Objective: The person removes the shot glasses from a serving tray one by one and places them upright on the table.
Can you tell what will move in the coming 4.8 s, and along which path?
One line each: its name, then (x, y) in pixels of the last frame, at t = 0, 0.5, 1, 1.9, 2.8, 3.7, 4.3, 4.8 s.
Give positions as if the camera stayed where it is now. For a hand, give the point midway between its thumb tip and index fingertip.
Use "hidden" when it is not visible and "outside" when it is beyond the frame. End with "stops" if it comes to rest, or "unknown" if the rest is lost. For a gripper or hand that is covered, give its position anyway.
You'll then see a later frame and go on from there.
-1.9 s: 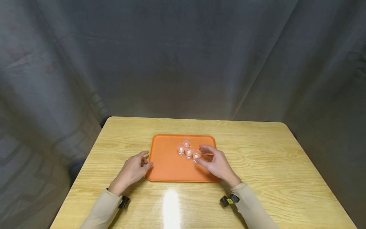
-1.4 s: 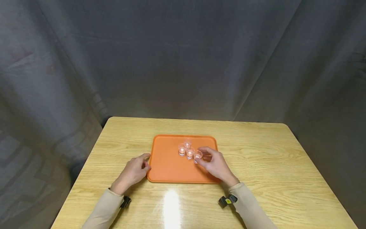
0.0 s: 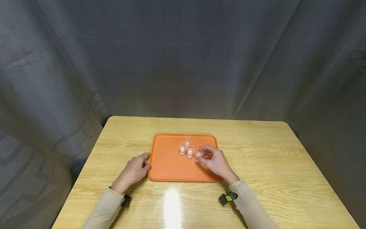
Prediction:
clear shot glass: (199, 155) (203, 152) (213, 149) (230, 146) (246, 146) stops
right hand: (199, 155) (204, 152) (213, 148) (233, 144) (251, 143) (252, 144) (252, 144) (254, 141)

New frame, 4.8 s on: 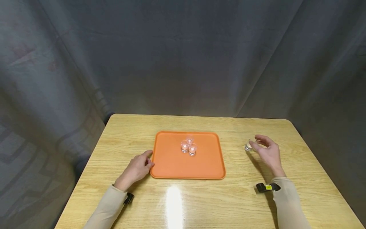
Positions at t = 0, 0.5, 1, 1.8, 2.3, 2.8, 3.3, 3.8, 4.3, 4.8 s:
right hand: (257, 139) (254, 135) (242, 133) (215, 140) (202, 146) (196, 149) (195, 149) (195, 150) (195, 150) (200, 148)

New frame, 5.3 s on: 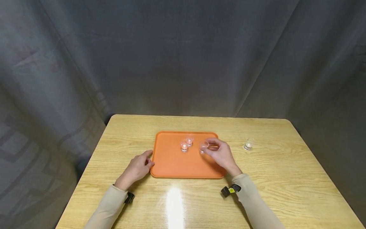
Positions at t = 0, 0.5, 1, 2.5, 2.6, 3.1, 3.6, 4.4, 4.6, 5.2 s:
clear shot glass: (204, 148) (213, 146) (224, 148) (255, 148) stops
right hand: (205, 146) (216, 145) (228, 146) (261, 146) stops

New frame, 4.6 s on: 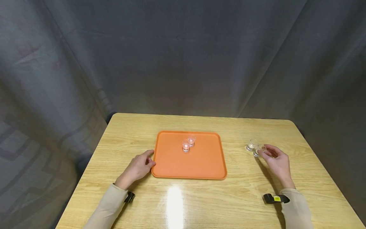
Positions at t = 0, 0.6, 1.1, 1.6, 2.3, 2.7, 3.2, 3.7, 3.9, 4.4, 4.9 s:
right hand: (266, 149) (269, 146) (266, 141) (256, 139) (233, 138) (221, 139) (209, 139) (201, 140) (199, 140) (197, 140) (195, 140)

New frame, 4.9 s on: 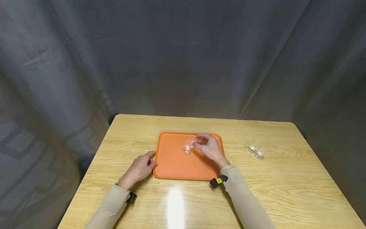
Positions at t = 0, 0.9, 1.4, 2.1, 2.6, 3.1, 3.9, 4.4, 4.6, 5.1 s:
clear shot glass: (193, 142) (193, 142) (193, 142) (196, 141) (203, 139) (213, 139) (231, 148) (240, 151) (243, 152) (249, 154)
right hand: (196, 141) (194, 141) (194, 141) (197, 139) (205, 137) (215, 137) (235, 145) (244, 150) (248, 151) (255, 154)

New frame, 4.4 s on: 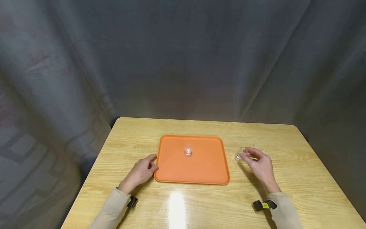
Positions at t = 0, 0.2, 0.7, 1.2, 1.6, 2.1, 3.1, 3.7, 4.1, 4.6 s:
clear shot glass: (241, 154) (244, 155) (250, 156) (252, 156) (252, 156) (252, 156) hidden (252, 157) stops
right hand: (246, 152) (250, 153) (256, 157) (258, 157) (258, 157) (259, 157) (239, 149) (219, 146) (209, 146) (199, 146)

